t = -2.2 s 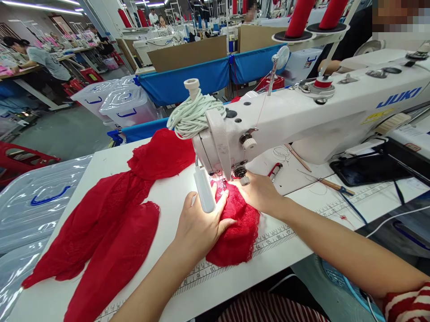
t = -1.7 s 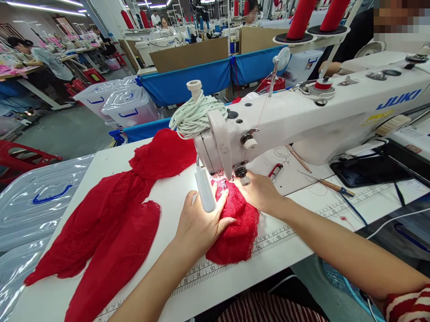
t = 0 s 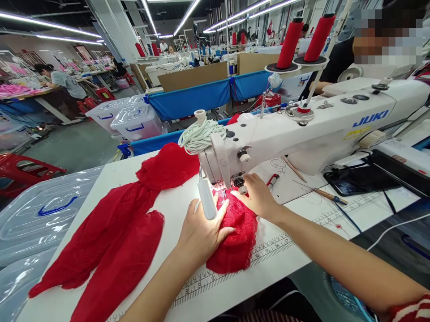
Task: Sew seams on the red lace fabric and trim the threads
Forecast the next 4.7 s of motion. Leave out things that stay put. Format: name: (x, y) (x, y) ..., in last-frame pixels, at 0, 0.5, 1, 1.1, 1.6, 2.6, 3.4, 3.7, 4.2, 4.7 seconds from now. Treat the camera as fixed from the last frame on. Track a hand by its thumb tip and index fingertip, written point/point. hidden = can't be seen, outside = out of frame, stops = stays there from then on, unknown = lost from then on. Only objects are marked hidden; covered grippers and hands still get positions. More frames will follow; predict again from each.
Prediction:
red lace fabric piece: (235, 234) (237, 262) (239, 270) (239, 273) (230, 282) (233, 282) (232, 275) (238, 271) (242, 253) (243, 254)
red-handled thread snips: (273, 181) (273, 181) (271, 190) (270, 191) (266, 201) (235, 225) (272, 184) (278, 191) stops
right hand: (235, 190)/(234, 186) (242, 208)/(241, 213) (276, 190)/(269, 188) (274, 191)/(271, 190) (263, 201)/(267, 202) (238, 217)/(246, 229) (275, 186)/(274, 179) (253, 222)/(252, 225) (238, 223)/(238, 220) (239, 218)/(240, 223)

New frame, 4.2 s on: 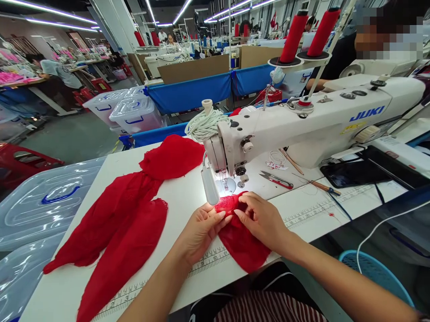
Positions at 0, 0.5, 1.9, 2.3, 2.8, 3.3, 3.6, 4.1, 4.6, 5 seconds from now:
red-handled thread snips: (277, 180) (277, 180) (277, 180) (277, 180) (263, 187) (259, 195) (236, 198) (233, 199) (240, 194) (260, 187)
left hand: (229, 211)/(225, 210) (223, 202)/(220, 212) stops
right hand: (239, 208)/(238, 207) (239, 204)/(240, 209) (231, 203)/(231, 208) (261, 185)/(260, 184) (271, 189)/(270, 185) (263, 200)/(257, 199) (244, 199)/(237, 194) (242, 201)/(234, 196) (248, 196)/(240, 195) (264, 192)/(262, 188)

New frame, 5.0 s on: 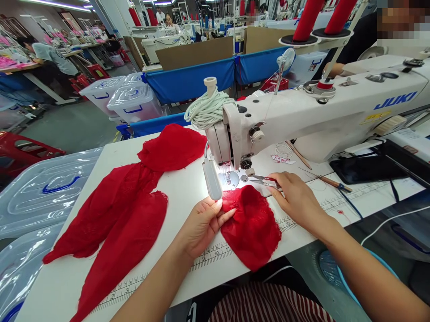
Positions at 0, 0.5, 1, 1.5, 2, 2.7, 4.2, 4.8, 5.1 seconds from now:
red lace fabric piece: (251, 227) (249, 233) (248, 233) (250, 231) (247, 236) (250, 233) (262, 219) (249, 212) (246, 212)
red-handled thread snips: (266, 182) (281, 185) stops
left hand: (227, 199)/(223, 210) (232, 203)/(231, 208) (232, 202)/(232, 204) (228, 197)/(228, 203) (223, 196)/(223, 198) (228, 200)/(226, 191) (239, 206)/(245, 197) (238, 205)/(242, 199) (234, 201)/(237, 202)
right hand: (269, 187)/(267, 182) (242, 198)/(245, 199) (243, 197)/(248, 203) (245, 195)/(250, 203) (243, 203)/(250, 212) (249, 195)/(250, 198) (247, 193)/(244, 192) (246, 198)/(242, 199) (246, 198)/(244, 199)

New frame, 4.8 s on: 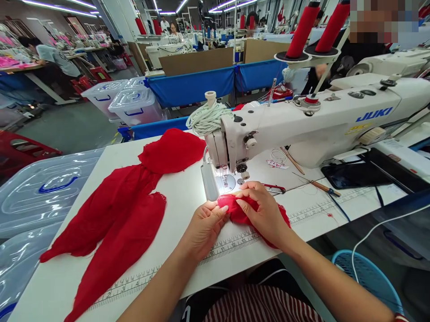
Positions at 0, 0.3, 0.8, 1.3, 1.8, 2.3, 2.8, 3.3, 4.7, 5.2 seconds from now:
red lace fabric piece: (243, 213) (240, 212) (247, 215) (247, 216) (241, 219) (243, 218) (237, 216) (249, 206) (244, 219) (245, 221)
red-handled thread snips: (273, 189) (273, 189) (273, 189) (256, 198) (239, 205) (240, 201) (252, 217) (244, 246) (248, 201) (248, 201)
left hand: (233, 205)/(237, 201) (229, 202)/(232, 203) (231, 204)/(228, 206) (229, 205)/(230, 201) (230, 206)/(229, 203) (231, 205)/(229, 203) (225, 210)/(224, 211) (225, 207)/(231, 207) (224, 203)/(221, 205) (222, 201)/(221, 203)
right hand: (241, 200)/(238, 201) (241, 200)/(239, 201) (253, 193)/(249, 188) (258, 199)/(256, 199) (245, 208)/(237, 197) (250, 203)/(240, 194) (252, 213)/(239, 212) (245, 226)/(232, 222) (243, 200)/(242, 204) (245, 200)/(244, 205)

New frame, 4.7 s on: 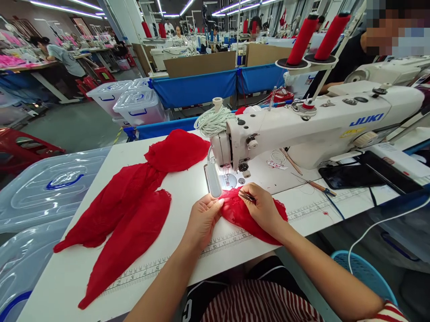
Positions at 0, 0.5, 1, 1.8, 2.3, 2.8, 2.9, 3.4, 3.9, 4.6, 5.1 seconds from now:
red lace fabric piece: (245, 215) (246, 216) (245, 216) (245, 216) (245, 216) (244, 219) (247, 223) (258, 227) (252, 218) (239, 210) (239, 209)
red-handled thread snips: (249, 198) (249, 198) (249, 199) (249, 199) (252, 205) (255, 206) (258, 205) (270, 188) (280, 184) stops
wooden-handled awl: (319, 187) (319, 187) (319, 187) (319, 187) (319, 187) (319, 187) (319, 187) (319, 187) (308, 179) hidden hidden
left hand: (227, 199)/(224, 201) (225, 197)/(224, 199) (227, 198)/(226, 199) (225, 197)/(225, 201) (225, 196)/(224, 202) (232, 207)/(226, 200) (232, 207)/(230, 205) (227, 212)/(231, 212) (227, 197)/(227, 200) stops
right hand: (245, 197)/(244, 201) (246, 197)/(245, 202) (246, 199)/(242, 201) (246, 200)/(240, 196) (244, 203)/(239, 197) (244, 202)/(240, 205) (245, 201)/(246, 209) (265, 194)/(265, 187) (310, 179)/(307, 180) (248, 202)/(237, 190) (248, 209)/(232, 195)

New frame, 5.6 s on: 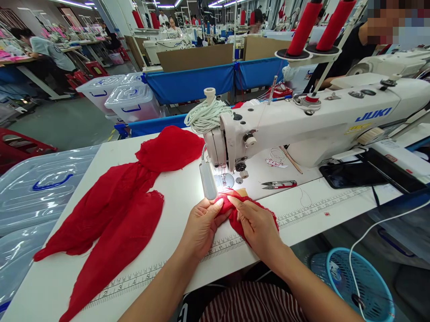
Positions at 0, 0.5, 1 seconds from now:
red lace fabric piece: (235, 213) (235, 212) (238, 228)
right hand: (243, 212)/(227, 198) (242, 212)/(227, 197) (240, 202)/(231, 192)

